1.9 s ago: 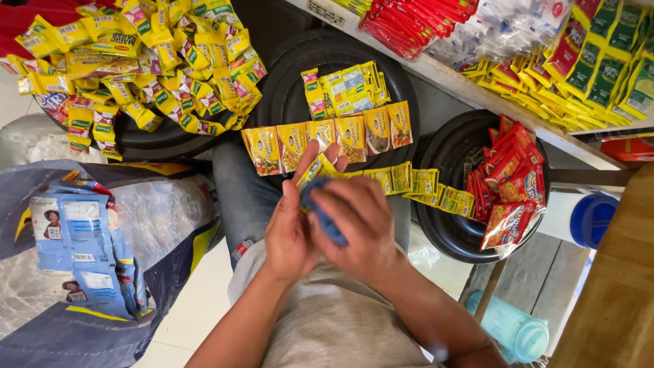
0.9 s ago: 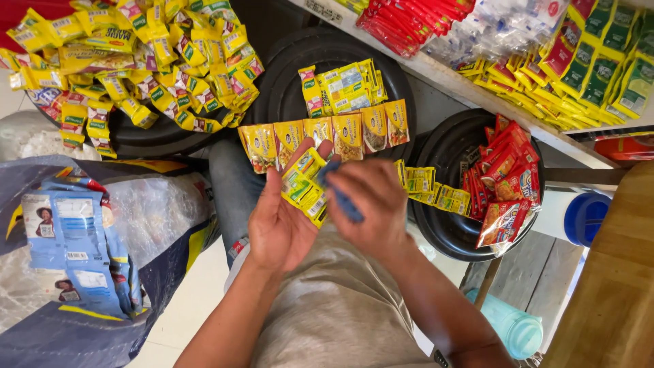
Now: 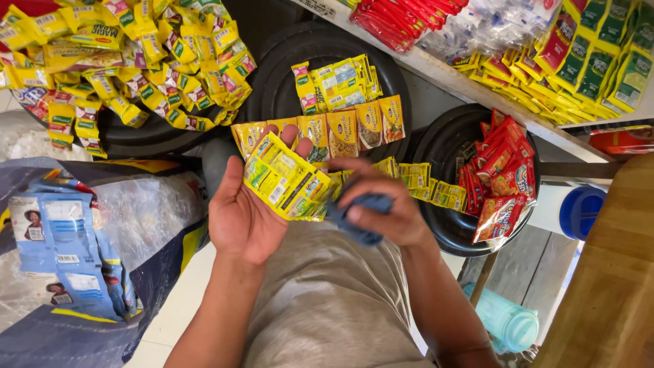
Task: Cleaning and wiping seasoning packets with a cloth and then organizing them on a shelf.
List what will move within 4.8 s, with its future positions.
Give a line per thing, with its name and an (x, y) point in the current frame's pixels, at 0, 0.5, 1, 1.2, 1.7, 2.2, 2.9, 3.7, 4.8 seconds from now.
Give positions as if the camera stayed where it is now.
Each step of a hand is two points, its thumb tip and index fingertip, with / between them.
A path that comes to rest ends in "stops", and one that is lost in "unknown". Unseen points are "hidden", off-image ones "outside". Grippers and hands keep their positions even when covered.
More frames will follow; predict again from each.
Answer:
blue cloth: (359, 217) (336, 221) (318, 201) (325, 198) (315, 213) (328, 176) (368, 215) (315, 192) (330, 196)
long strip of yellow seasoning packets: (287, 180) (298, 183) (280, 171) (280, 173) (283, 165) (292, 177) (285, 174) (282, 167) (280, 173)
left hand: (234, 158)/(273, 130) (283, 188)/(308, 173) (255, 179)/(301, 159) (250, 175)/(291, 151) (256, 178)/(301, 148) (267, 184)/(318, 165) (228, 164)/(276, 133) (262, 184)/(309, 160) (255, 181)/(301, 155)
right hand: (347, 216)/(342, 205) (320, 215)/(320, 206) (309, 198)/(308, 188) (313, 201)/(313, 192) (309, 204)/(308, 201) (315, 173)/(312, 166) (355, 221)/(355, 207) (304, 197)/(309, 175) (314, 201)/(316, 189)

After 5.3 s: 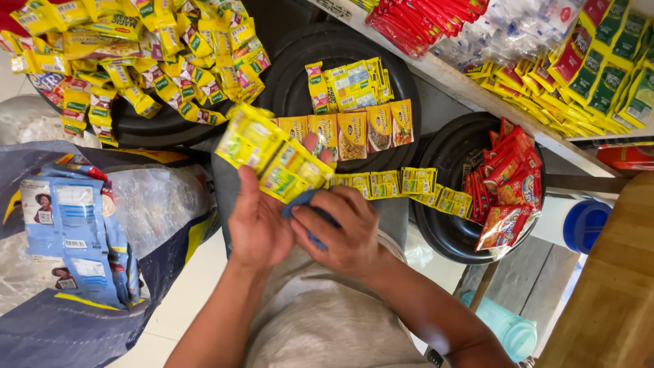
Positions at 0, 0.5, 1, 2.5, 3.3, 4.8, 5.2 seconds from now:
blue cloth: (311, 216) (373, 193) (347, 210) (326, 202) (388, 205) (328, 210) (337, 212)
long strip of yellow seasoning packets: (278, 158) (283, 167) (314, 190) (295, 174) (312, 183) (295, 173) (296, 172)
left hand: (243, 170)/(295, 140) (234, 162)/(283, 131) (267, 190)/(323, 172) (265, 176)/(315, 152) (272, 165)/(315, 145) (267, 175)/(310, 156) (258, 170)/(296, 138)
right hand: (296, 212)/(297, 206) (360, 191)/(358, 144) (333, 198)/(335, 186) (319, 197)/(316, 185) (383, 203)/(375, 191) (320, 207)/(322, 195) (328, 208)/(330, 199)

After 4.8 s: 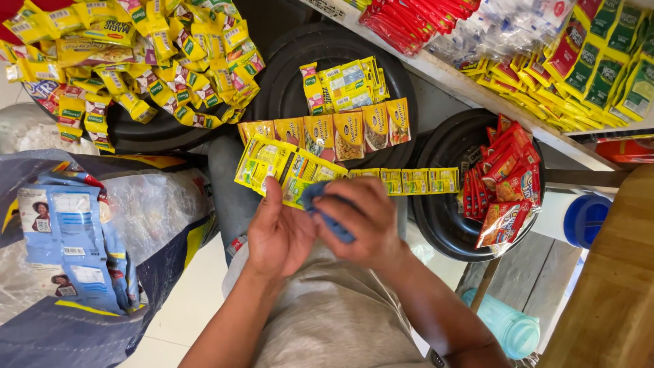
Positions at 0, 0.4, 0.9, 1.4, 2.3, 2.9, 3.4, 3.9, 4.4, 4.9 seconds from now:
blue cloth: (325, 210) (334, 212) (347, 181) (313, 201) (318, 201) (361, 207) (356, 217) (324, 209) (347, 199) (324, 204)
long strip of yellow seasoning packets: (291, 174) (292, 173) (296, 177) (293, 167) (293, 170) (297, 173) (314, 184) (307, 171) (303, 177) (300, 173)
left hand: (263, 177)/(306, 156) (254, 172)/(291, 138) (258, 173)/(308, 148) (281, 187)/(312, 158) (260, 183)/(296, 158) (233, 165)/(282, 133) (292, 185)/(325, 161) (265, 173)/(315, 141) (244, 172)/(303, 133) (242, 191)/(325, 152)
right hand: (317, 207)/(318, 195) (325, 208)/(326, 199) (334, 178)/(334, 169) (302, 195)/(301, 191) (305, 201)/(305, 190) (353, 213)/(344, 174) (334, 216)/(336, 177) (313, 210)/(314, 199) (333, 201)/(334, 192) (314, 203)/(316, 194)

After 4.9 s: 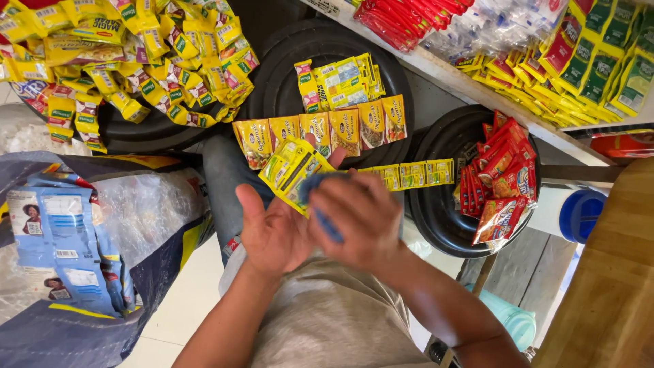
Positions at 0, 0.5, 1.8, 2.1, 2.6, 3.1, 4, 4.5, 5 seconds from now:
blue cloth: (321, 203) (301, 214) (354, 176) (332, 196) (326, 179) (317, 180) (376, 196) (350, 208) (315, 205)
left hand: (237, 191)/(321, 151) (236, 194)/(312, 145) (275, 177)/(311, 155) (257, 176)/(309, 161) (238, 202)/(323, 194) (228, 202)/(316, 187) (191, 167)/(285, 127) (267, 178)/(307, 151) (234, 186)/(310, 144)
right hand: (310, 202)/(312, 193) (290, 212)/(292, 204) (343, 177)/(348, 155) (317, 196)/(319, 181) (311, 179)/(311, 170) (306, 185)/(303, 173) (365, 197)/(364, 146) (334, 201)/(332, 168) (309, 212)/(309, 198)

